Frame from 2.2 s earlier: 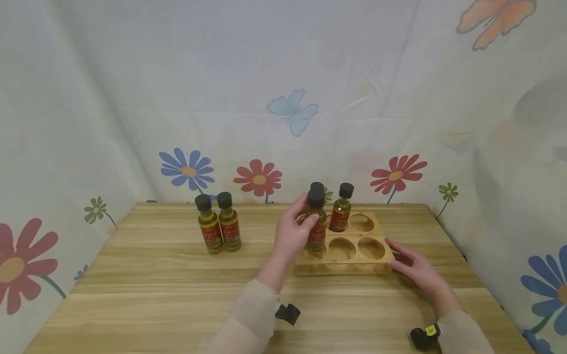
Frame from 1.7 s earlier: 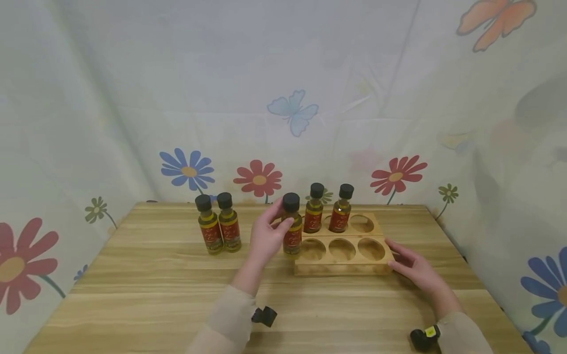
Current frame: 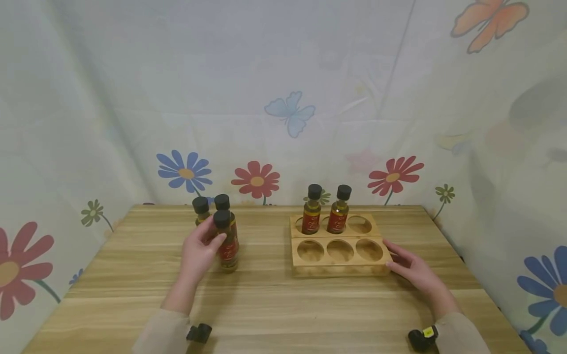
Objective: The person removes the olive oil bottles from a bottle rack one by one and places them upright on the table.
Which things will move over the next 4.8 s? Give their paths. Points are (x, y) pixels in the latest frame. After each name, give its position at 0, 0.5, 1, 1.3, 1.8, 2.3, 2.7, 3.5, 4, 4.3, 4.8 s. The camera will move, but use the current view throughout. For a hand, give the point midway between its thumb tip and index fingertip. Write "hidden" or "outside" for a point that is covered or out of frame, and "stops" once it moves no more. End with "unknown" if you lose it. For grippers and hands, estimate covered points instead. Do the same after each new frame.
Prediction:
left hand: (219, 223) (217, 224) (216, 222) (215, 221) (207, 214) (208, 206) (224, 205) (267, 206) (283, 207) (290, 207) (298, 198)

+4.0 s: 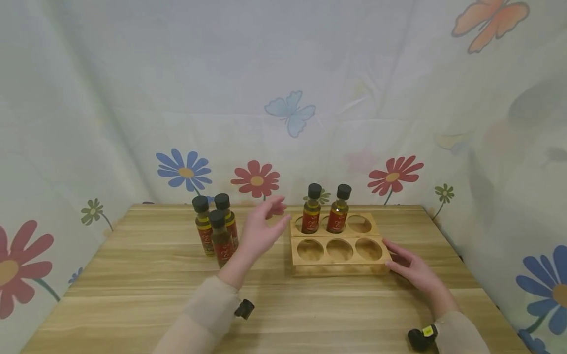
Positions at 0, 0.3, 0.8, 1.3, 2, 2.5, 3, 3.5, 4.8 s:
olive oil bottle with red label and black cap: (312, 209) (312, 209) (312, 209) (312, 209) (312, 210) (312, 210) (312, 210) (313, 205) (302, 217)
left hand: (283, 206) (290, 206) (298, 197) (303, 190) (308, 189) (309, 190) (308, 192) (310, 183) (298, 191)

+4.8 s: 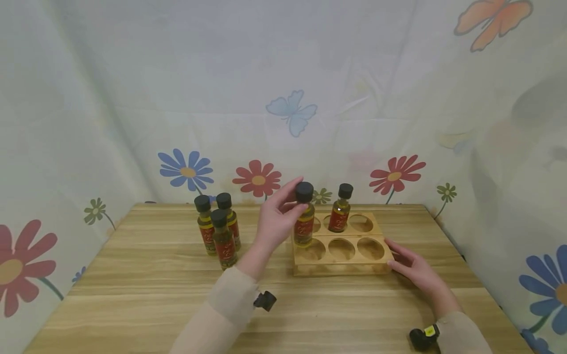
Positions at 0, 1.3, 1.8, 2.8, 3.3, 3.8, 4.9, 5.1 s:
olive oil bottle with red label and black cap: (304, 216) (262, 243) (245, 254) (206, 252) (204, 248) (204, 244) stops
left hand: (299, 190) (257, 215) (239, 226) (198, 227) (196, 224) (195, 222) (195, 217) (193, 216)

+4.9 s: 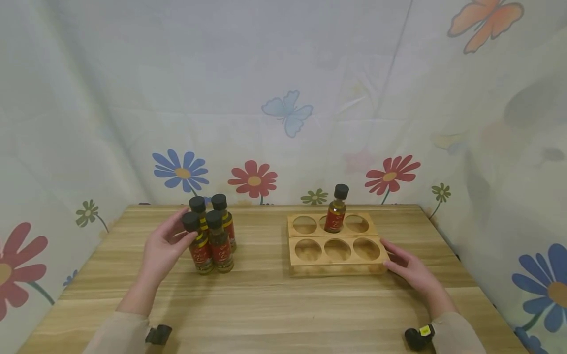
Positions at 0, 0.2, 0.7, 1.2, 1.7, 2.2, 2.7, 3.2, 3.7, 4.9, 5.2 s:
left hand: (190, 219) (188, 218) (180, 214) (192, 214) (227, 222) (257, 227) (277, 229) (295, 226) (309, 224) (330, 196) (333, 192)

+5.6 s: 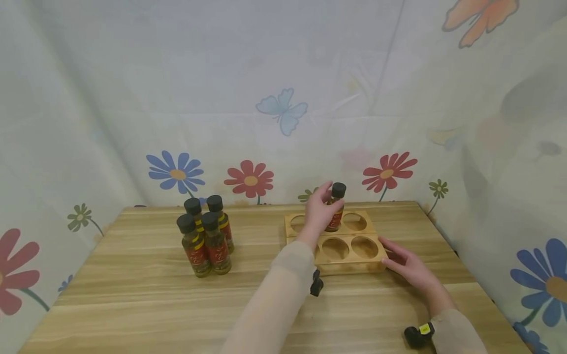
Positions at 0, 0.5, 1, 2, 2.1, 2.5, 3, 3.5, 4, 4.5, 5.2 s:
olive oil bottle with red label and black cap: (335, 209) (334, 210) (332, 207) (318, 213) (317, 216) (306, 225) (285, 236) (256, 248) (228, 261) (208, 265) (204, 264)
left hand: (331, 189) (331, 192) (327, 185) (308, 188) (306, 190) (297, 198) (275, 209) (247, 221) (220, 236) (200, 239) (197, 238)

